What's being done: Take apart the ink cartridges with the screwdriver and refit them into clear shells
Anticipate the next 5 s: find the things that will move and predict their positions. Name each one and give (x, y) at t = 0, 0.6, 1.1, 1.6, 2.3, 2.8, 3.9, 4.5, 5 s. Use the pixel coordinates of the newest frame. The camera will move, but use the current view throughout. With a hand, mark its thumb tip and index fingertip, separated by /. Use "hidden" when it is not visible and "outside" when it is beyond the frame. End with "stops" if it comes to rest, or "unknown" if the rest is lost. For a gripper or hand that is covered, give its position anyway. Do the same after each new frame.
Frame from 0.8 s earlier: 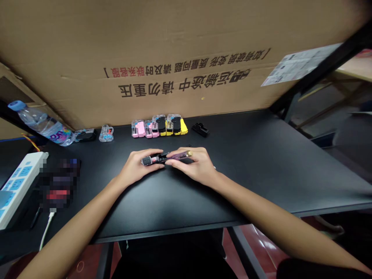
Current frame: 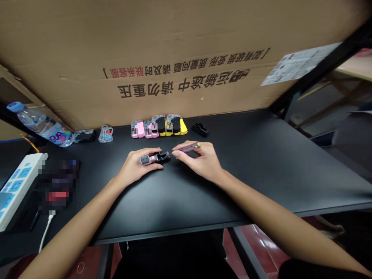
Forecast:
purple screwdriver: (186, 149) (189, 145) (180, 154) (181, 151) (178, 152) (188, 145) (175, 162) (176, 162) (180, 166)
clear cartridge body: (148, 160) (140, 156) (135, 148) (140, 154) (140, 152) (140, 153) (154, 155) (155, 160) (159, 167)
black cartridge cover: (163, 157) (159, 154) (147, 143) (155, 150) (154, 151) (155, 153) (167, 157) (167, 160) (169, 162)
small black rubber ring: hidden hidden (152, 148) (159, 156) (161, 159) (172, 151) hidden hidden hidden
left hand: (162, 166)/(161, 151) (158, 160)/(156, 150) (146, 151)/(144, 143) (153, 157)/(152, 148) (152, 157)/(145, 150) (148, 161)/(145, 153) (157, 163)/(153, 159) (153, 165)/(157, 158) (156, 169)/(159, 163)
right hand: (173, 151)/(173, 154) (176, 146)/(176, 150) (170, 156)/(169, 160) (173, 151)/(174, 156) (169, 153)/(168, 156) (180, 144)/(177, 146) (168, 161)/(164, 163) (167, 164)/(164, 163) (169, 162)/(166, 163)

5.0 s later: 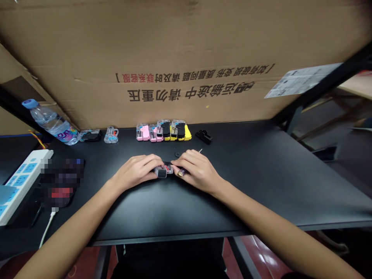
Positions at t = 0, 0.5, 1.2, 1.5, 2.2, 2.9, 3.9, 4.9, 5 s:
purple screwdriver: (184, 170) (185, 168) (214, 142) (215, 136) (208, 134) (215, 148) (186, 153) (187, 178) (188, 175)
clear cartridge body: (163, 170) (159, 165) (150, 156) (151, 157) (151, 156) (131, 146) (127, 133) stops
black cartridge cover: (174, 166) (174, 163) (204, 140) (204, 139) (204, 128) (200, 127) stops
clear cartridge body: (175, 126) (175, 126) (175, 126) (175, 126) (175, 126) (175, 126) (175, 125) (157, 164) (155, 161)
black cartridge cover: (181, 130) (181, 130) (181, 130) (181, 130) (181, 130) (181, 130) (182, 130) (169, 164) (172, 162)
left hand: (160, 172)/(163, 167) (156, 168)/(160, 162) (150, 162)/(154, 143) (150, 162)/(155, 144) (151, 163)/(155, 143) (133, 146)/(129, 132) (132, 149)/(132, 139) (163, 168)/(162, 162) (160, 164)/(158, 160)
right hand: (173, 166)/(171, 167) (176, 162)/(171, 162) (206, 141)/(208, 145) (206, 134)/(206, 135) (198, 134)/(206, 123) (206, 138)/(196, 136) (186, 150)/(179, 143) (171, 169)/(172, 168) (173, 166)/(172, 159)

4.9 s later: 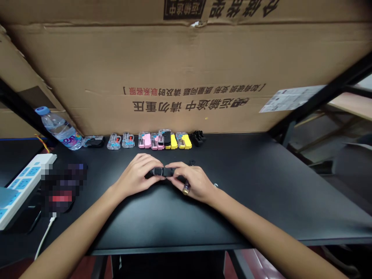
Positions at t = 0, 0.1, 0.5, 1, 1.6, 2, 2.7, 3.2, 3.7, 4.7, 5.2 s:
purple screwdriver: (187, 187) (188, 184) (184, 182) (205, 163) (192, 161) (190, 164) (190, 164) (189, 165) stops
black cartridge cover: (170, 172) (172, 171) (169, 172) (169, 179) stops
left hand: (163, 176)/(163, 170) (161, 172)/(159, 167) (161, 182)/(159, 162) (168, 186)/(165, 176) (168, 186)/(166, 174) (168, 188)/(166, 174) (168, 190)/(168, 172) (168, 189)/(168, 173) stops
right hand: (172, 177)/(173, 176) (174, 175)/(172, 167) (172, 178)/(165, 169) (200, 148)/(188, 162) (175, 165)/(176, 169) (171, 167)/(172, 171) (174, 167)/(174, 172) (174, 167)/(174, 173) (173, 171)/(169, 169) (175, 169)/(170, 172) (174, 169)/(173, 177)

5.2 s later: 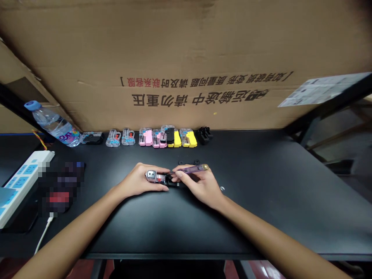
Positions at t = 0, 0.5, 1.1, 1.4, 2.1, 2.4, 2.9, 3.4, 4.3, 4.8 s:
purple screwdriver: (191, 170) (200, 161) (188, 168) (191, 165) (190, 176) (188, 177) (185, 175) (190, 169) (199, 162) (201, 159)
clear cartridge body: (155, 177) (155, 175) (153, 182) (153, 179) (154, 178) (154, 178) (155, 174) (154, 175) (146, 161) (147, 162)
black cartridge cover: (172, 181) (172, 179) (171, 186) (170, 183) (168, 172) (168, 171) (167, 165) (166, 166) (160, 163) (161, 163)
small black rubber ring: hidden hidden (164, 170) (172, 166) (175, 165) (175, 165) hidden hidden hidden hidden
left hand: (168, 190)/(170, 172) (168, 188)/(170, 171) (166, 195)/(170, 181) (165, 189)/(169, 176) (164, 183)/(168, 169) (165, 181)/(169, 168) (163, 176)/(168, 164) (164, 178)/(167, 163) (157, 168)/(147, 157) (156, 169)/(149, 158)
right hand: (177, 171)/(175, 179) (186, 160)/(181, 162) (176, 168)/(173, 170) (181, 164)/(179, 165) (177, 176)/(171, 178) (175, 176)/(168, 178) (171, 175)/(167, 173) (175, 168)/(173, 172) (191, 162)/(187, 165) (193, 160)/(190, 163)

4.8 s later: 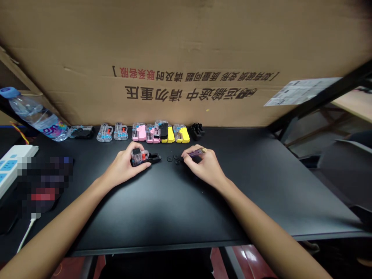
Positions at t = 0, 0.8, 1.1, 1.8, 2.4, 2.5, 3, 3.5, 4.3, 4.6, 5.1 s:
purple screwdriver: (194, 154) (188, 156) (194, 158) (176, 174) (180, 175) (181, 176) (184, 174) (219, 143) (220, 141) (215, 138) (203, 145)
clear cartridge body: (140, 157) (140, 156) (142, 156) (152, 163) (155, 173) (156, 173) (153, 170) (140, 153) (144, 159) stops
black cartridge cover: (155, 158) (155, 158) (157, 157) (168, 163) (168, 166) (168, 167) (169, 167) (204, 139) (209, 136) (206, 133) (202, 129)
left hand: (149, 164)/(142, 153) (148, 164)/(142, 153) (150, 165)/(146, 153) (155, 170)/(159, 160) (151, 171)/(158, 167) (151, 172)/(159, 168) (151, 171)/(158, 165) (144, 159)/(142, 140) (147, 164)/(148, 142) stops
right hand: (186, 155)/(182, 158) (178, 157)/(176, 159) (185, 155)/(177, 155) (172, 168)/(164, 170) (169, 169)/(164, 164) (169, 170)/(165, 167) (172, 165)/(168, 162) (210, 136)/(207, 136) (211, 140)/(211, 139) (209, 136)/(207, 133) (198, 143)/(192, 136)

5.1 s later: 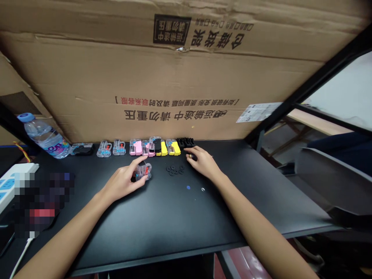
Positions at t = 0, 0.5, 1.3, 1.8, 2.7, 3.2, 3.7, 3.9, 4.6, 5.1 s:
purple screwdriver: (192, 157) (189, 156) (190, 158) (190, 158) (177, 163) (161, 156) (171, 165) (173, 187) (175, 183) (180, 173)
clear cartridge body: (142, 171) (143, 172) (126, 169) (117, 168) (102, 166) stops
clear cartridge with black cover: (155, 143) (155, 143) (155, 143) (155, 143) (155, 143) (155, 143) (156, 153) (149, 176) (146, 179) (147, 180)
left hand: (144, 176)/(146, 156) (145, 176)/(146, 156) (128, 167)/(125, 158) (119, 167)/(116, 169) (142, 177)/(139, 181) (144, 178)/(139, 183) (144, 174)/(140, 176) (150, 179)/(150, 171) (153, 189)/(153, 172) (155, 190)/(154, 178)
right hand: (188, 155)/(183, 149) (188, 155)/(181, 146) (187, 155)/(181, 149) (186, 155)/(181, 149) (171, 155)/(165, 148) (159, 153)/(154, 141) (163, 161)/(158, 152) (161, 180)/(155, 174) (162, 181)/(158, 173) (180, 156)/(171, 171)

